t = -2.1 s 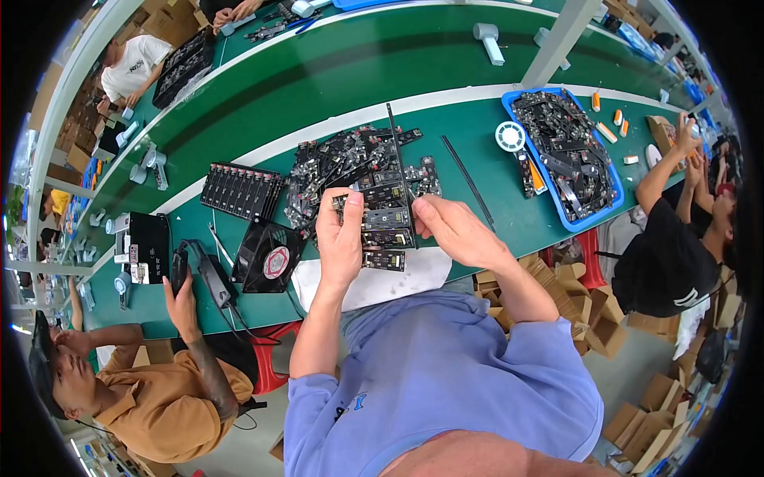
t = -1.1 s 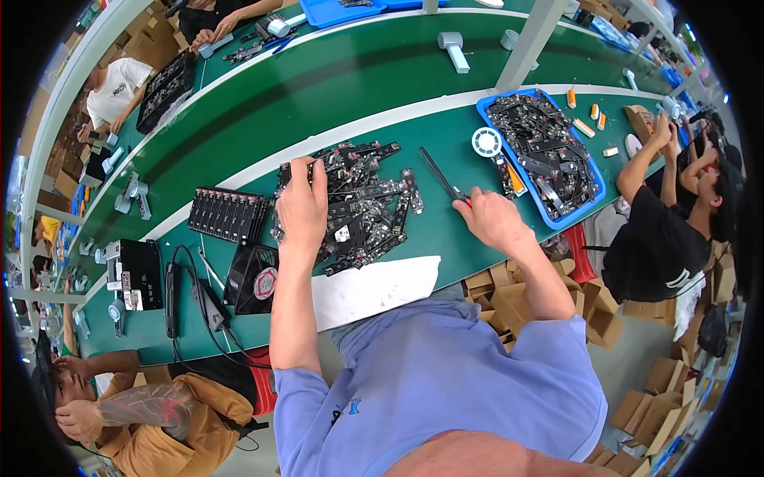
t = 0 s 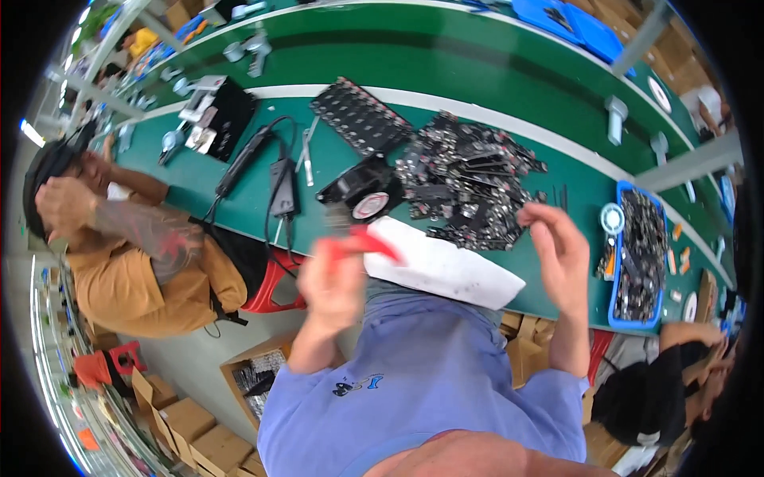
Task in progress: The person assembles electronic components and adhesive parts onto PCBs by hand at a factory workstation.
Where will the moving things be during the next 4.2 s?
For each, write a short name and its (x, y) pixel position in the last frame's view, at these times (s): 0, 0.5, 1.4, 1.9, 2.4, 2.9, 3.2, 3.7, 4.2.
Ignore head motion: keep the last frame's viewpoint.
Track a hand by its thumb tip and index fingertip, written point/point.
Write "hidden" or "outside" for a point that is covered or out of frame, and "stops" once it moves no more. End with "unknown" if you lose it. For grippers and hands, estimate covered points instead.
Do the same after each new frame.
red-handled pliers: (356, 244) (309, 219) (332, 226) (319, 229) stops
thin black PCB edge strips: (561, 203) (561, 224) (564, 217) (547, 161) (544, 219) (545, 233) (483, 217) (508, 203) hidden
left hand: (351, 257)/(358, 241) (312, 231)/(311, 230) (324, 187)/(316, 184) (475, 241)/(477, 206) (537, 261)/(531, 254) (543, 268)/(545, 260) (514, 241)/(522, 231) (516, 236)/(523, 226) (490, 284)/(494, 274)
right hand: (533, 225)/(525, 208) (552, 243)/(569, 248) (570, 232)/(575, 234) (561, 203)/(567, 199) (525, 252)/(530, 236) (529, 262)/(525, 256) (536, 254)/(525, 247) (574, 249)/(566, 237) unknown

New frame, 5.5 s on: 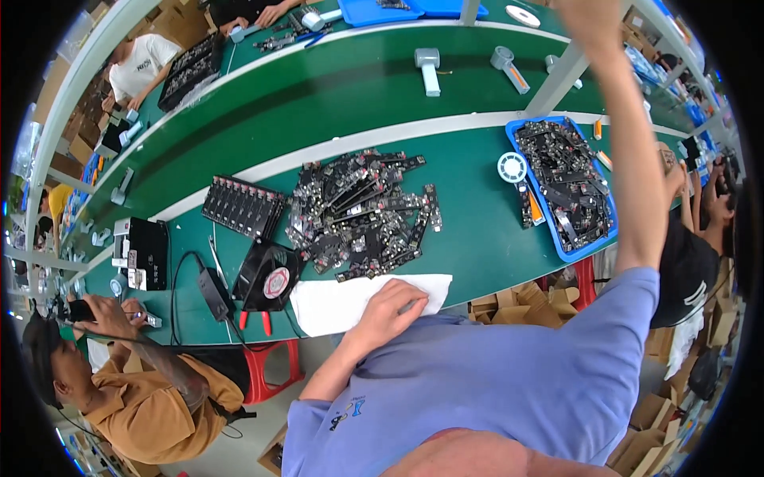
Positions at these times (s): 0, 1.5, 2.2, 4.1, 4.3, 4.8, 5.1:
light blue handheld fan housing with orange battery: (510, 69) (416, 176) (372, 299) (370, 301) (373, 300) stops
narrow black circuit board: hidden hidden (367, 207) (411, 283) stops
left hand: (424, 303)/(424, 297) (397, 310)/(371, 285) (371, 317)/(356, 295) (384, 292)/(379, 286) stops

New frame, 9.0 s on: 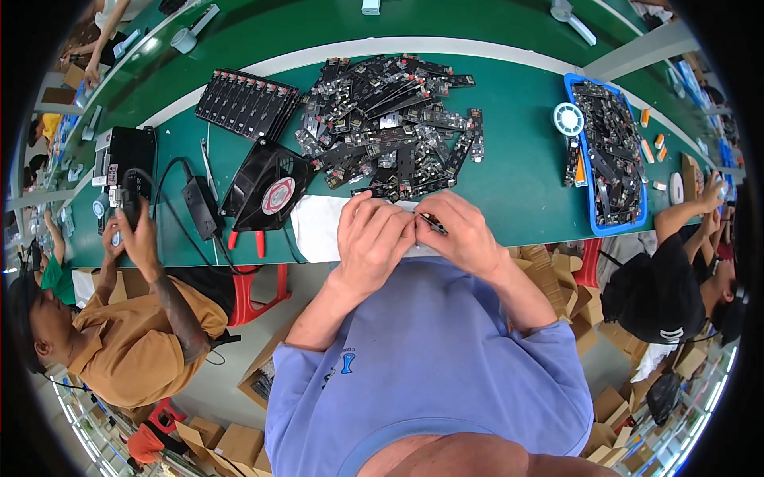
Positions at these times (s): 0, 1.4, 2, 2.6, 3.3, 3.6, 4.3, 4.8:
narrow black circuit board: (433, 223) (432, 225) (433, 224) (432, 225) (435, 231) (434, 231) (422, 251) (385, 273)
left hand: (408, 223)/(409, 215) (405, 228)/(406, 223) (406, 227)/(409, 224) (407, 228)/(409, 221) (407, 228)/(407, 220) (408, 227)/(408, 219) (420, 274)/(414, 257) (403, 268)/(395, 255)
right hand: (419, 222)/(421, 210) (420, 235)/(419, 216) (421, 233)/(420, 214) (420, 231)/(420, 213) (421, 225)/(421, 211) (421, 225)/(422, 212) (414, 239)/(415, 221) (410, 251)/(407, 240)

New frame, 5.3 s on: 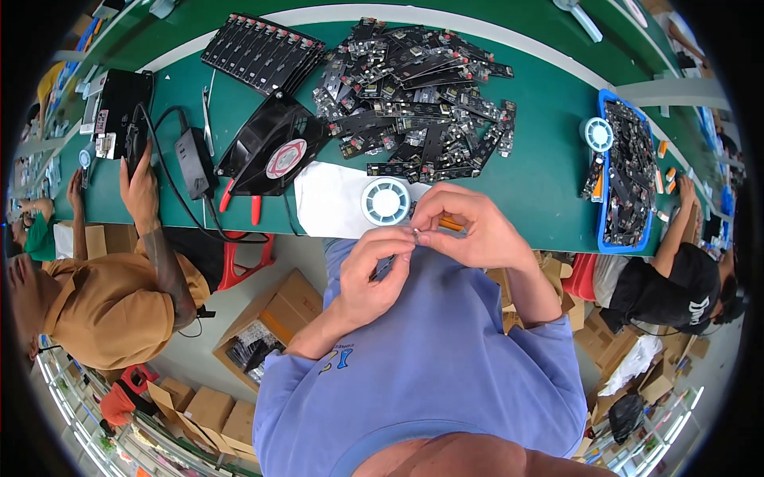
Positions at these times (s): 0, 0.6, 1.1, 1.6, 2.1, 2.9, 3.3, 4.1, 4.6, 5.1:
narrow black circuit board: (389, 260) (388, 260) (385, 257) (387, 260) (388, 256) (399, 248) (444, 221) (465, 202) (462, 204) (460, 199)
left hand: (405, 254)/(407, 245) (406, 258)/(402, 244) (402, 253)/(390, 236) (405, 258)/(392, 240) (401, 256)/(384, 236) (384, 237)/(371, 223) (403, 224)/(413, 206) (407, 222)/(424, 204) (401, 219)/(416, 205) (396, 217)/(414, 204)
right hand: (423, 241)/(416, 226) (421, 246)/(415, 230) (416, 240)/(411, 223) (421, 245)/(415, 225) (417, 245)/(408, 232) (402, 239)/(404, 216) (435, 237)/(440, 194) (460, 211)/(462, 188) (456, 216)/(458, 191) (449, 207)/(453, 181)

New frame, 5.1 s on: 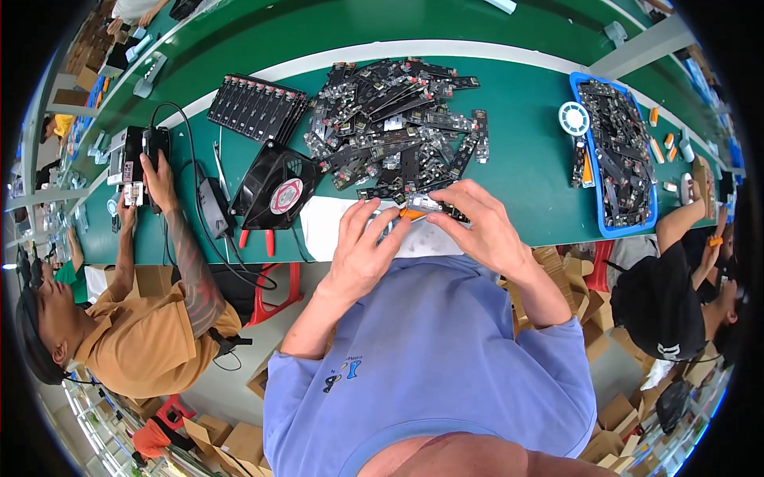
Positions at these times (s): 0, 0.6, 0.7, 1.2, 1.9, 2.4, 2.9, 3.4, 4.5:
light blue handheld fan housing with orange battery: (401, 217) (399, 221) (398, 220) (395, 225) (400, 224) (405, 227) (409, 237) (415, 226) outside
narrow black circuit board: (444, 210) (422, 214) (419, 210) (412, 217) (415, 220) (423, 220) (426, 232) (434, 219) outside
left hand: (393, 237)/(405, 221) (397, 234)/(395, 219) (397, 234)/(393, 216) (397, 237)/(395, 210) (401, 236)/(398, 219) (401, 238)/(401, 222) (407, 249)/(409, 232) (407, 263)/(410, 243) (423, 253)/(425, 240)
right hand: (435, 220)/(435, 195) (427, 227)/(421, 206) (426, 225)/(420, 203) (422, 228)/(410, 208) (421, 234)/(411, 216) (435, 233)/(431, 207) (441, 243)/(439, 219) (460, 234)/(460, 210) (421, 8)/(439, 13)

